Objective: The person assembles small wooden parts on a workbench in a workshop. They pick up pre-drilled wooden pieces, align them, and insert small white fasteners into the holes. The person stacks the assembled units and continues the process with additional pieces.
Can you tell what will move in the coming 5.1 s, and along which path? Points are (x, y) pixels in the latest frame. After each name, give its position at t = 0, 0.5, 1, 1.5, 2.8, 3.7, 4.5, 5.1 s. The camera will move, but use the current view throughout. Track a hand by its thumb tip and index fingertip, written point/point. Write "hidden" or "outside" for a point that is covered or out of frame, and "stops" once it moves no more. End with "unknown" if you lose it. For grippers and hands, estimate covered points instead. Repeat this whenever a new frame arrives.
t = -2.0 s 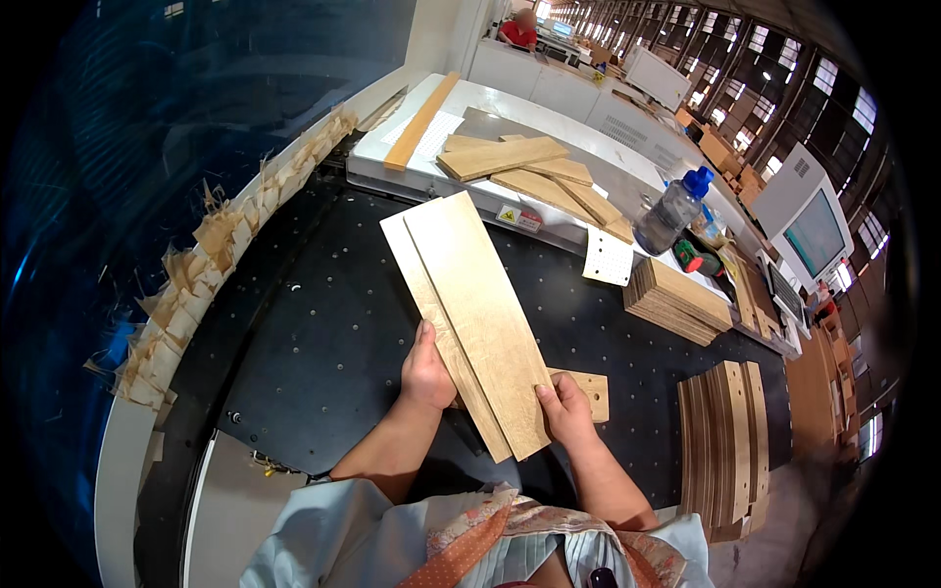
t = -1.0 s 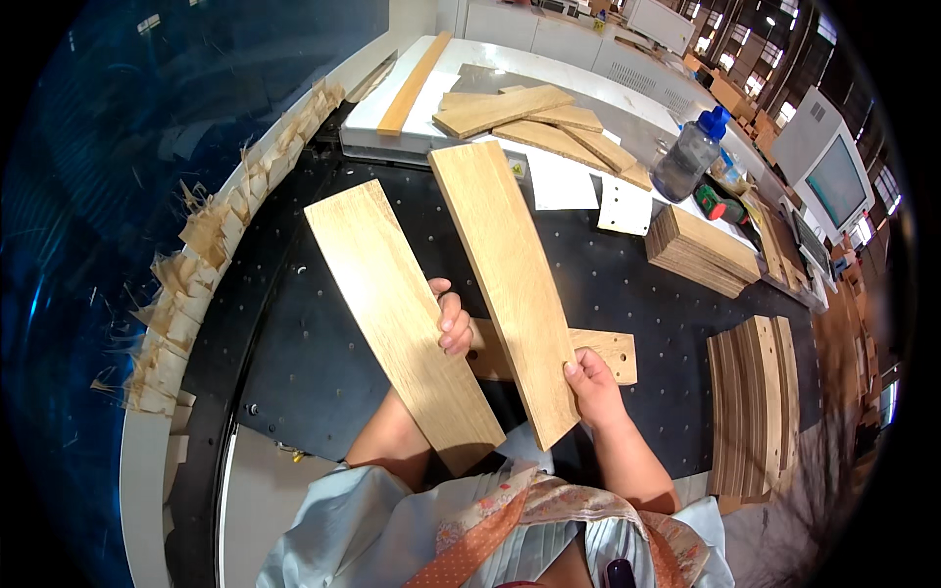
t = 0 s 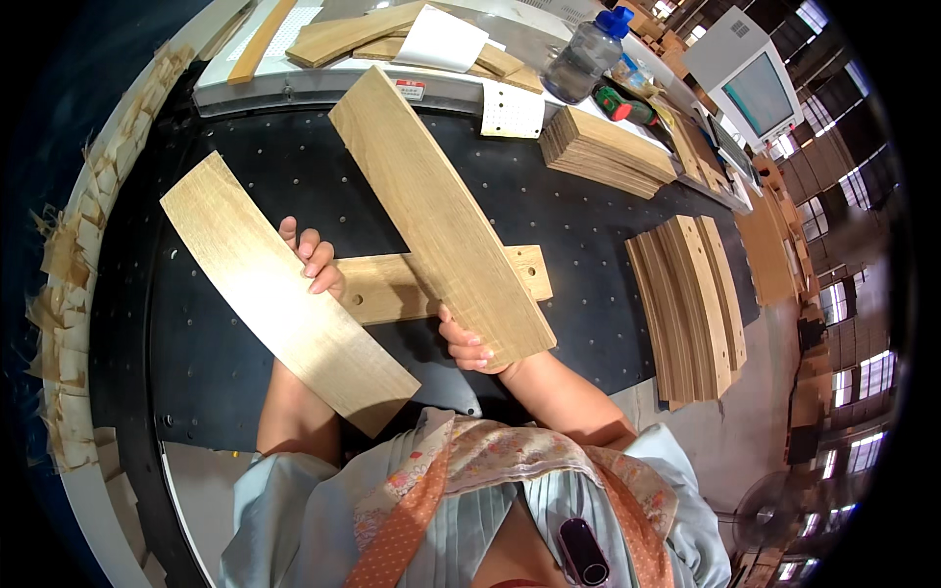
plain light wooden board: (438, 220) (426, 218) (442, 189) (418, 194) (430, 302) (455, 357) (443, 366) (402, 218)
plain light wooden board: (279, 301) (289, 300) (277, 303) (286, 284) (411, 305) (451, 346) (439, 355) (402, 234)
left hand: (267, 247)/(294, 219) (276, 243)/(311, 220) (263, 248)/(303, 220) (274, 226)/(321, 208) (448, 262)/(467, 275) (271, 340)/(284, 326) (306, 363)/(292, 331) (399, 250)/(402, 237)
right hand: (493, 276)/(445, 314) (485, 285)/(460, 317) (539, 276)/(555, 267) (555, 269)/(574, 253) (512, 194)/(492, 184) (510, 347)/(520, 313) (504, 356)/(503, 329) (473, 256)/(473, 232)

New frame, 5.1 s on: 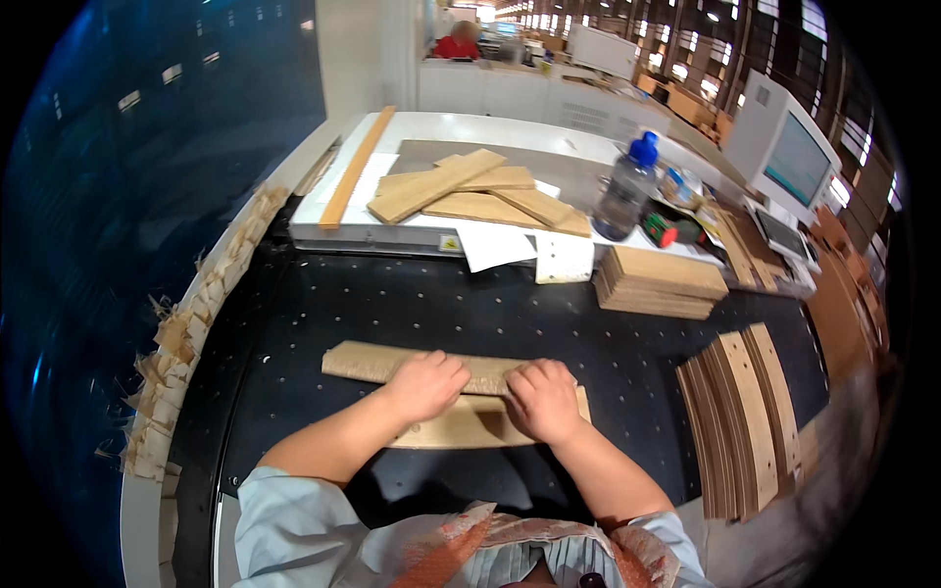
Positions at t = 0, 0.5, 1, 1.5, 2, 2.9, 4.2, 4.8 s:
plain light wooden board: (448, 369) (342, 272) (333, 260) (329, 251) (335, 253) (321, 260) stops
plain light wooden board: (448, 381) (343, 284) (334, 270) (330, 259) (334, 262) (319, 269) stops
left hand: (453, 389)/(455, 379) (347, 298)/(351, 297) (376, 275)/(354, 284) (363, 259)/(350, 261) (364, 263)/(346, 265) (383, 301)/(383, 286) (466, 434)/(482, 386) (485, 444)/(501, 401)
right hand: (514, 398)/(513, 378) (633, 452)/(647, 431) (622, 501)/(629, 493) (625, 500)/(629, 495) (619, 510)/(626, 497) (603, 501)/(608, 494) (741, 502)/(742, 477) (526, 503)/(517, 495)

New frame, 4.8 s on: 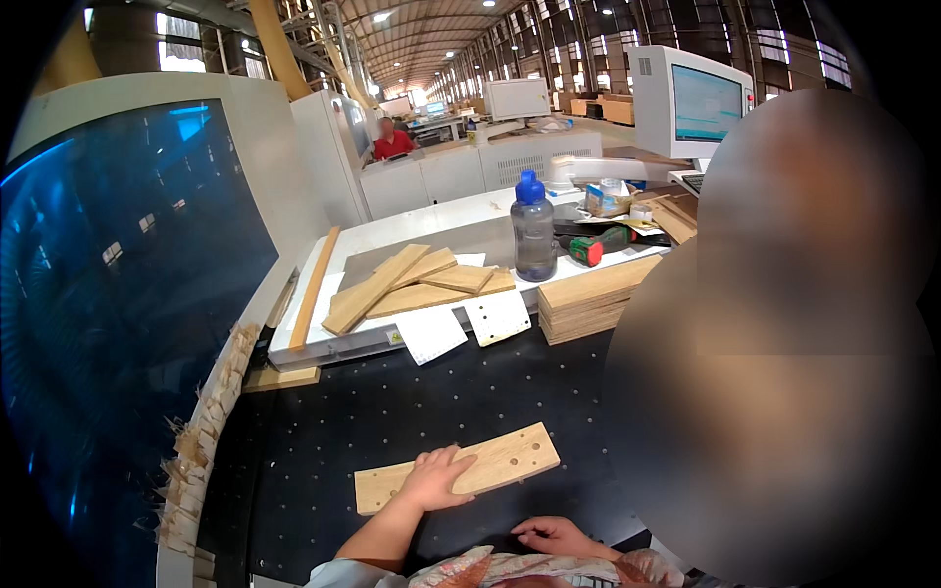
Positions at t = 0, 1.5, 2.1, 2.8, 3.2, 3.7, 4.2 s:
left hand: (470, 497)/(473, 456) (465, 500)/(467, 454) (457, 493)/(460, 450) (456, 490)/(455, 449) (456, 489)/(454, 446) (473, 494)/(473, 453) (471, 498)/(471, 456)
right hand: (519, 540)/(509, 535) (516, 539)/(507, 534) (503, 533)/(492, 529) (776, 491)/(780, 462) (795, 488)/(794, 468) (589, 527)/(590, 499) (537, 527)/(533, 516)

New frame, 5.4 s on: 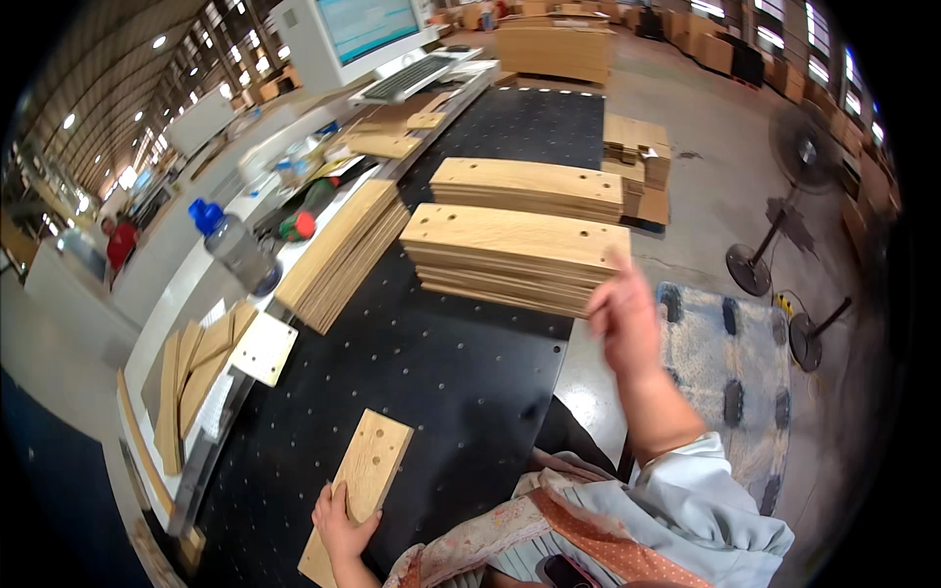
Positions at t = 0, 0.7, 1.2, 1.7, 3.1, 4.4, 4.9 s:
left hand: (380, 518)/(343, 486) (384, 504)/(352, 468) (385, 505)/(352, 471) stops
right hand: (614, 298)/(604, 260) (441, 461)/(426, 448) (445, 480)/(432, 469) (444, 479)/(431, 471) (442, 480)/(432, 474) (441, 478)/(431, 473) (445, 470)/(434, 465)

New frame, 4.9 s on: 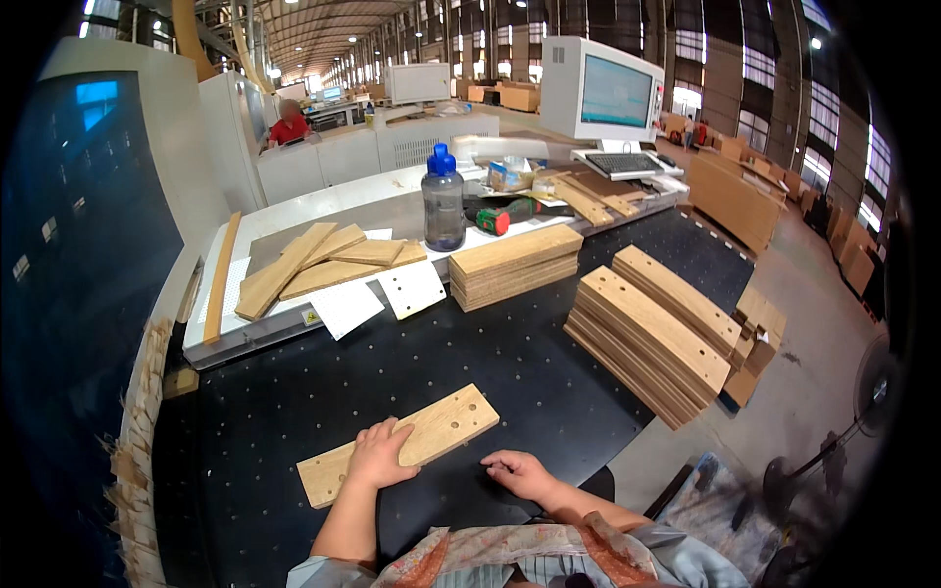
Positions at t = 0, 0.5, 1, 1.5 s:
right hand: (489, 474)/(482, 464) (486, 478)/(482, 473) (478, 491)/(472, 485) (476, 497)/(468, 491)

